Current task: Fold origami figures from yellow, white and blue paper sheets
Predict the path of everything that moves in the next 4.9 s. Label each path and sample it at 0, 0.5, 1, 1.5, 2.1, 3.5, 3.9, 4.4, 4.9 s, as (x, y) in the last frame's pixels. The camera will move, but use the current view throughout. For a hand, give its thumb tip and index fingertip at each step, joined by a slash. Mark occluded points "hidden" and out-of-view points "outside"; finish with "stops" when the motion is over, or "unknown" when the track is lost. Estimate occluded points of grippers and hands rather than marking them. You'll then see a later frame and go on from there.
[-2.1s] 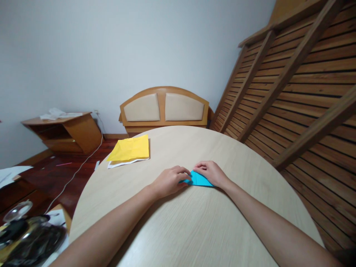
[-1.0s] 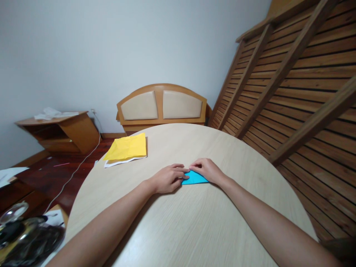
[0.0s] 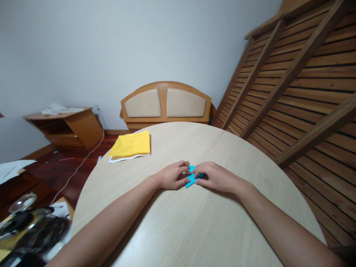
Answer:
right hand: (196, 181)/(193, 182) (189, 183)/(191, 178) (187, 182)/(190, 176) (187, 185)/(188, 177) (186, 182)/(187, 176) (188, 183)/(188, 175) (188, 183)/(192, 174) (195, 176)/(197, 170) (201, 171)/(200, 164)

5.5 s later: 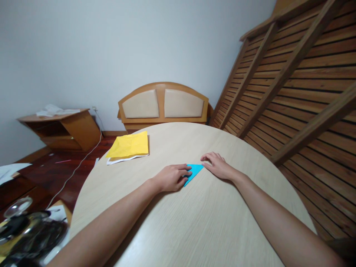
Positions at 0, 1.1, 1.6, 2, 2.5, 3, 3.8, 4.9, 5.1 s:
blue origami paper: (194, 171) (188, 173) (189, 172) (189, 172) (190, 170) (193, 170) (189, 168) (189, 166) (189, 165)
left hand: (187, 180)/(192, 177) (186, 178)/(186, 162) (187, 179)/(187, 173) (186, 177)/(188, 175) (187, 177)/(189, 179) (186, 176)/(188, 178) (184, 173)/(185, 173) (183, 168)/(188, 156) (184, 166)/(186, 150)
right hand: (203, 163)/(201, 161) (190, 175)/(183, 169) (190, 177)/(185, 170) (190, 176)/(186, 171) (190, 174)/(185, 170) (206, 169)/(195, 170) (190, 173)/(185, 171) (194, 160)/(188, 156) (193, 160)/(188, 157)

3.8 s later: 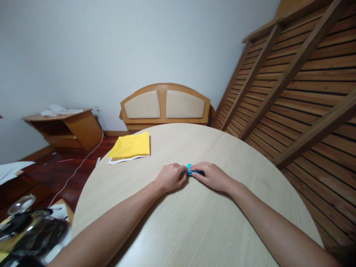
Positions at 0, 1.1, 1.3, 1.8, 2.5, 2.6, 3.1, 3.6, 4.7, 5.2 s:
blue origami paper: (190, 170) (191, 167) (191, 166) (191, 168) (192, 166) (192, 167) (192, 174) (195, 180) (196, 169) (196, 167)
left hand: (186, 175)/(187, 174) (185, 169)/(190, 157) (186, 168)/(188, 151) (182, 170)/(192, 153) (188, 166)/(184, 147) (188, 165)/(184, 150) (192, 168)/(189, 169) (196, 174)/(190, 175) (195, 169)/(190, 175) (197, 176)/(193, 175)
right hand: (192, 174)/(187, 173) (196, 162)/(190, 158) (195, 161)/(190, 158) (196, 163)/(190, 159) (193, 166)/(193, 159) (192, 166)/(193, 159) (190, 165)/(193, 167) (189, 169)/(189, 170) (198, 154)/(201, 159) (200, 153)/(203, 157)

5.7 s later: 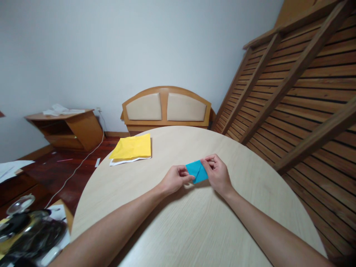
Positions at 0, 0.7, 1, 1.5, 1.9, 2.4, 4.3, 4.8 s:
blue origami paper: (197, 171) (196, 186) (192, 170) (189, 167) (192, 175) (192, 176) (191, 173) (193, 176)
left hand: (199, 178)/(194, 176) (199, 176)/(195, 179) (192, 165)/(187, 169) (187, 161)/(184, 165) (194, 168)/(191, 172) (192, 168)/(191, 173) (186, 179)/(186, 180) (188, 181)/(188, 180)
right hand: (200, 159)/(203, 162) (191, 171)/(191, 173) (192, 169)/(191, 163) (190, 173)/(191, 170) (192, 176)/(195, 174) (192, 180)/(191, 170) (197, 186)/(188, 176) (196, 185)/(190, 177)

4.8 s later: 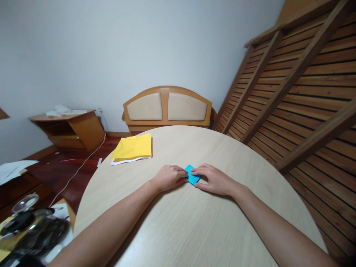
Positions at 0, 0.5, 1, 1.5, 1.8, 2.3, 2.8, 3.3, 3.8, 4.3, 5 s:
left hand: (187, 180)/(188, 179) (184, 179)/(187, 178) (185, 175)/(187, 178) (185, 180)/(191, 177) (187, 185)/(190, 184) (187, 181)/(192, 175) (187, 177)/(188, 179) (186, 176)/(191, 165) (186, 177)/(193, 173) (185, 176)/(191, 171) (187, 174)/(190, 165)
right hand: (195, 184)/(189, 176) (196, 178)/(192, 178) (198, 177)/(192, 177) (201, 179)/(193, 175) (202, 181)/(197, 180) (200, 180)/(197, 180) (200, 175)/(201, 178) (199, 172)/(201, 176) (194, 176)/(190, 176) (194, 176)/(190, 174) (193, 176)/(193, 174)

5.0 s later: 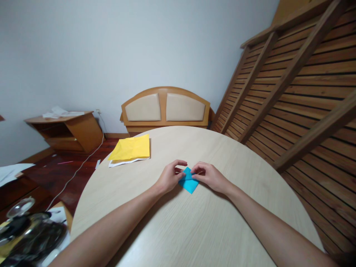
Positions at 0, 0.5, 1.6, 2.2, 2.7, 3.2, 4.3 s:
blue origami paper: (189, 180) (190, 178) (192, 175) (195, 170) (194, 171) (195, 172) (189, 177)
left hand: (185, 174)/(187, 165) (188, 171)/(190, 168) (189, 169)/(190, 167) (187, 169)/(186, 167) (189, 164)/(184, 167) (192, 168)/(185, 168) (193, 172)/(185, 171)
right hand: (190, 176)/(191, 174) (192, 170)/(188, 167) (192, 165)/(191, 166) (197, 160)/(197, 162) (197, 159)/(197, 161) (197, 159)/(197, 161) (191, 171)/(187, 165)

